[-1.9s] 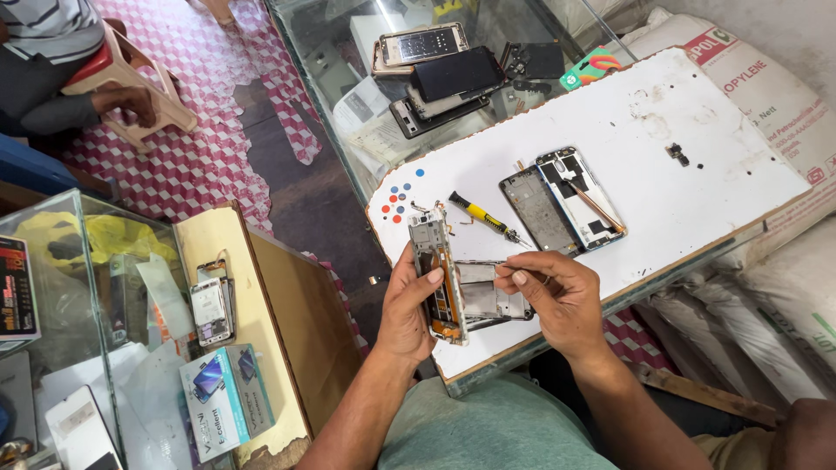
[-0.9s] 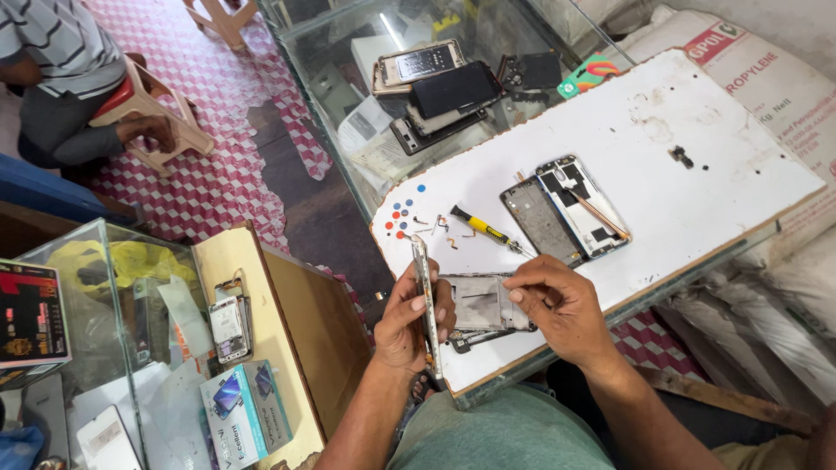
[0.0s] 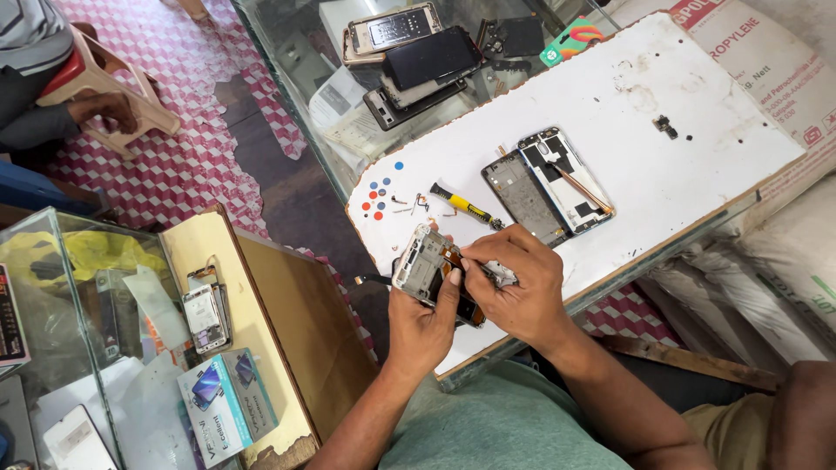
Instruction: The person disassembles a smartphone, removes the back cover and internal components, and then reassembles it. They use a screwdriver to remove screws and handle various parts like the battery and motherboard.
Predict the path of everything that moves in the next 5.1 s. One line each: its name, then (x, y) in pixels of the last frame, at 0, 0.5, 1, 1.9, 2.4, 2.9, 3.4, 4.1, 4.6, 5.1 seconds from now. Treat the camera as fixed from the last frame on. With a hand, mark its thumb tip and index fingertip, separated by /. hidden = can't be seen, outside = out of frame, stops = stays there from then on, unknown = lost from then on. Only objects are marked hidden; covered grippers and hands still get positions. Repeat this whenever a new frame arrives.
white phone display assembly with orange flex cables: (438, 274) (441, 275) (433, 271) (441, 269) (441, 269) (444, 271) (435, 269) (446, 271) (456, 276) (448, 281)
thin metal pry blade: (465, 257) (466, 250) (458, 250) (474, 249) (465, 245) (498, 244) (489, 246) (491, 256) (498, 265) (491, 273)
left hand: (460, 271)/(454, 247) (460, 275)/(445, 236) (452, 266)/(439, 240) (456, 265)/(442, 236) (460, 268)/(451, 246) (462, 270)/(454, 252) (452, 269)/(450, 260) (460, 271)/(463, 265) (478, 284)/(472, 274) (461, 280)/(462, 271)

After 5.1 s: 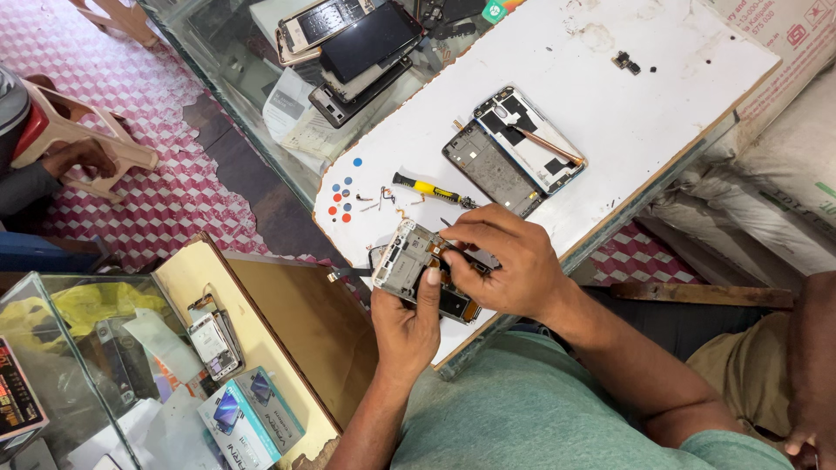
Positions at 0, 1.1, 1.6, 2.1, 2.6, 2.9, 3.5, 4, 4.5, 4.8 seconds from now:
white phone display assembly with orange flex cables: (426, 272) (432, 278) (432, 280) (436, 282) (440, 285) (439, 286) (401, 305) (345, 341) (354, 325) (365, 314)
thin metal pry blade: (465, 256) hidden hidden hidden hidden hidden hidden hidden hidden (451, 203)
left hand: (438, 268)/(439, 258) (439, 274)/(443, 267) (439, 276)/(444, 266) (443, 279)/(448, 271) (446, 281)/(450, 276) (441, 283)/(447, 277) (388, 296)/(387, 276) (326, 329)/(321, 319) (341, 315)/(333, 296) (354, 304)/(351, 290)
right hand: (451, 251)/(448, 231) (456, 250)/(453, 236) (451, 253)/(454, 240) (455, 247)/(462, 244) (460, 247)/(466, 247) (459, 249)/(465, 250) (448, 225)/(450, 225) (389, 214)/(400, 201) (402, 202)/(403, 195) (427, 217)/(423, 200)

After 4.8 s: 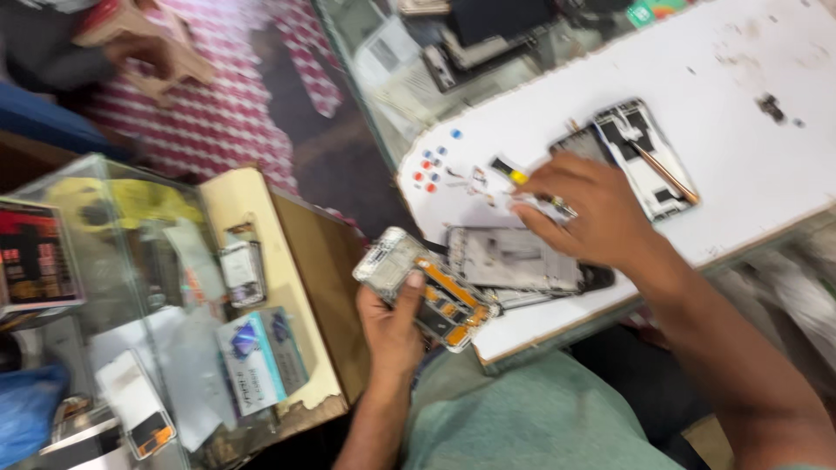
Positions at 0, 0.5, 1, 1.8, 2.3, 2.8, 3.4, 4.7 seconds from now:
white phone display assembly with orange flex cables: (422, 289) (490, 249) (486, 255) (481, 250) (521, 218) (519, 217) (528, 246) (564, 266)
thin metal pry blade: (549, 202) (560, 250) (573, 301) hidden hidden hidden hidden hidden
left hand: (414, 275)/(412, 261) (482, 249)/(445, 200) (435, 249)/(493, 201) (424, 242)/(484, 199) (500, 243)/(459, 186) (504, 245)/(456, 189) (484, 304)/(447, 192) (516, 317)/(517, 235)
right hand: (519, 210)/(519, 191) (545, 274)/(541, 261) (498, 321)/(511, 310) (494, 318)/(524, 290) (539, 283)/(535, 265) (556, 274)/(550, 257) (587, 249)/(574, 246) (644, 215)/(704, 184)

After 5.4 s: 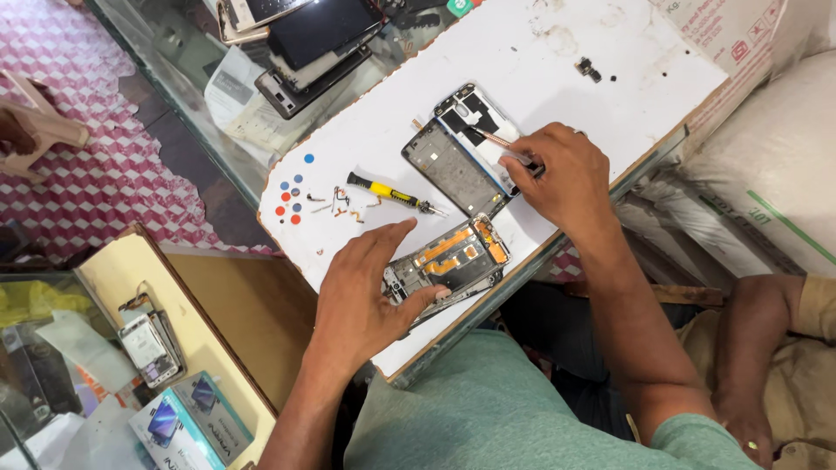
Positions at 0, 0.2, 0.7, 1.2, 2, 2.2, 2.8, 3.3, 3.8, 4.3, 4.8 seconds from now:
copper-coloured screwdriver: (509, 148) (508, 145) (499, 150) (493, 187) (454, 239) (508, 189) (553, 134) (559, 140) stops
tiny phone component: hidden hidden hidden hidden (415, 218) (411, 221) (400, 225) (423, 237) (426, 239) stops
left hand: (444, 294)/(408, 224) (446, 297)/(420, 230) (441, 297)/(413, 233) (422, 246)/(412, 199) (417, 228)/(421, 204) (412, 232)/(412, 209) (396, 228)/(407, 216) (415, 241)/(424, 239) (418, 244)/(426, 244) (419, 247)/(427, 248) (422, 252)/(430, 250)
right hand: (507, 162)/(514, 151) (504, 147)/(517, 133) (496, 156)/(508, 154) (499, 192)/(501, 193) (469, 246)/(467, 244) (521, 173)/(523, 172) (555, 135)/(563, 127) (423, 250)/(426, 222) (426, 249)/(433, 227) (425, 253)/(431, 240) (430, 251)/(431, 238)

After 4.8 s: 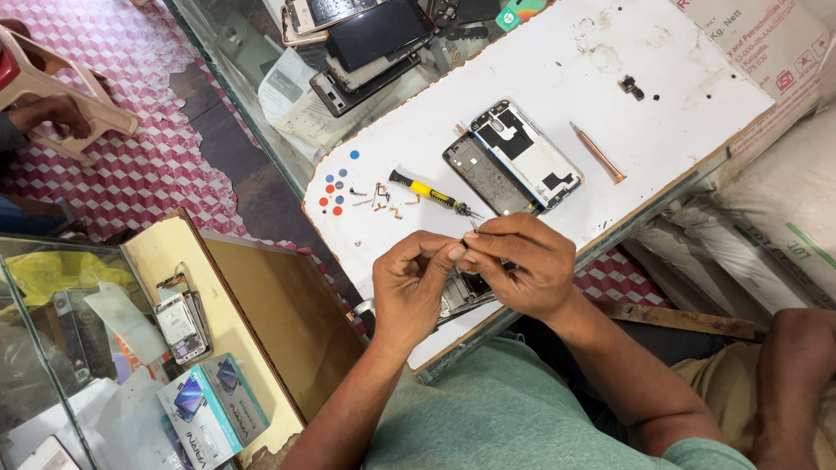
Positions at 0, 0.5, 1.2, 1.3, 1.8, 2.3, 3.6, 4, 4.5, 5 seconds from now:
thin metal pry blade: (473, 226) (459, 229) (501, 222) (507, 221) (537, 216) hidden (611, 147) stops
small black circuit board: (631, 87) (631, 87) (631, 87) (631, 87) (631, 87) (631, 87) (631, 100) (634, 102) (695, 101) (650, 108)
tiny phone component: (464, 243) (461, 245) (462, 258) (458, 259) (478, 230) hidden hidden hidden hidden hidden
left hand: (456, 251)/(464, 250) (458, 251)/(458, 248) (462, 267)/(464, 260) (459, 268)/(457, 260) (471, 231)/(474, 230) (429, 227)/(432, 224) (394, 200)/(388, 190) (386, 197)/(382, 188) (381, 212)/(374, 201) (359, 223)/(351, 199)
right hand: (465, 250)/(468, 237) (476, 245)/(465, 238) (472, 259)/(465, 248) (467, 259)/(462, 250) (548, 207)/(540, 196) (609, 158)/(604, 145) (634, 109)/(628, 87) (638, 114)/(638, 92) (700, 65)/(674, 71) (611, 111)/(614, 104)

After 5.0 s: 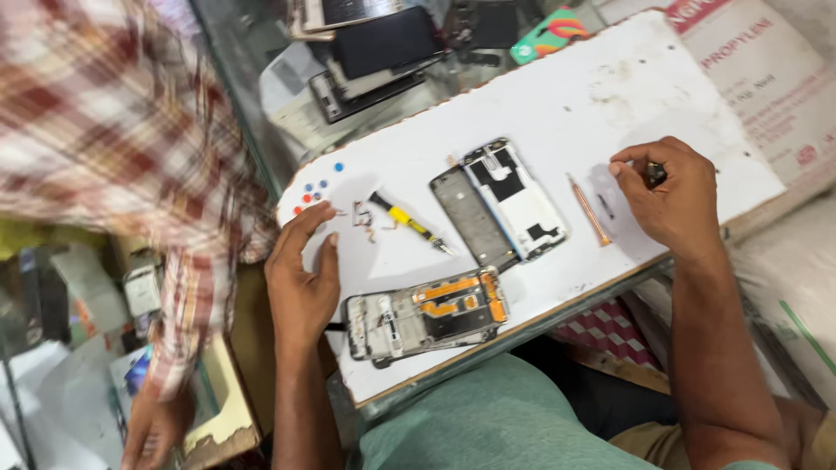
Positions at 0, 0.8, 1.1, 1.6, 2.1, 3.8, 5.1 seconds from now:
small black circuit board: (653, 172) (428, 224) (513, 184) (495, 198) (477, 202) (402, 251) (402, 251)
flat dark phone plate: (491, 26) (491, 26) (491, 26) (491, 26) (491, 26) (491, 26) (491, 53)
left hand: (332, 238)/(328, 212) (359, 255)/(329, 211) (358, 256)/(330, 217) (358, 258)/(332, 223) (358, 259)/(335, 226) stops
right hand: (614, 166)/(618, 159) (411, 235)/(402, 228) (488, 192)/(477, 186) (488, 218)/(461, 202) (475, 209)/(452, 192) (482, 62)/(492, 6) (518, 60)/(513, 58)

